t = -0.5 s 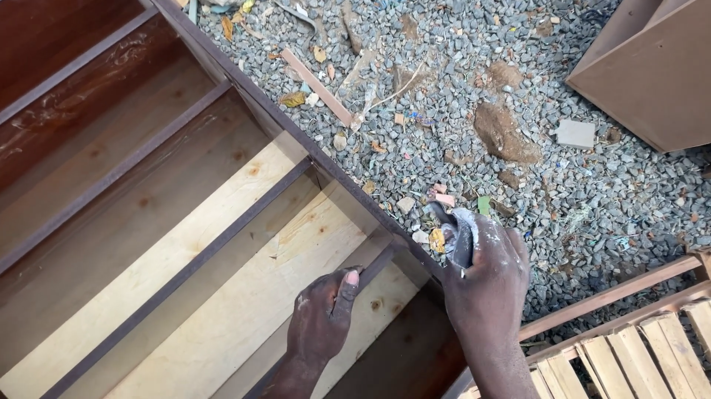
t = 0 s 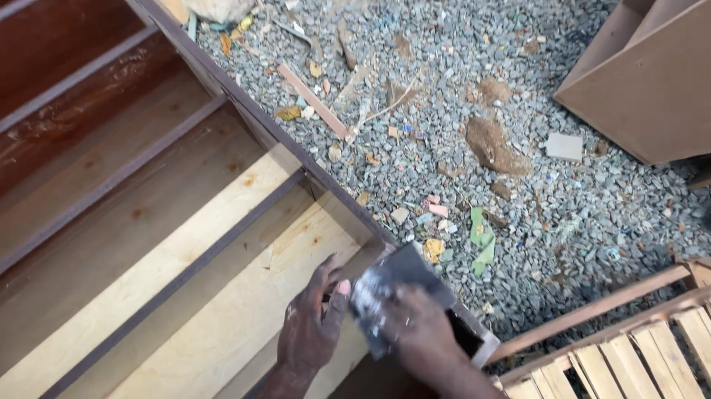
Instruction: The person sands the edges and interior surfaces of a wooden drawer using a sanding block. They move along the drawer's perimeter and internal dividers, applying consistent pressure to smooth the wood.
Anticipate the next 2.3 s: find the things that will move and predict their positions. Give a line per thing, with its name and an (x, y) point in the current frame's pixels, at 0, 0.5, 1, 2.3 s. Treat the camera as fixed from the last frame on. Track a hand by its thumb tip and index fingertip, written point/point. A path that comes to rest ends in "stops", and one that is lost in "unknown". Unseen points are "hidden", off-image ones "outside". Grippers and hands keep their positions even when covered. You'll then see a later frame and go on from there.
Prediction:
dark gray sandpaper sheet: (400, 295) (414, 264) (422, 290) (378, 298)
left hand: (345, 289)/(337, 258) (343, 283)/(338, 264) (335, 283)/(341, 267) (331, 282)/(341, 264)
right hand: (392, 317)/(379, 302) (394, 305)/(377, 289) (398, 307)/(396, 288) (371, 318)/(351, 301)

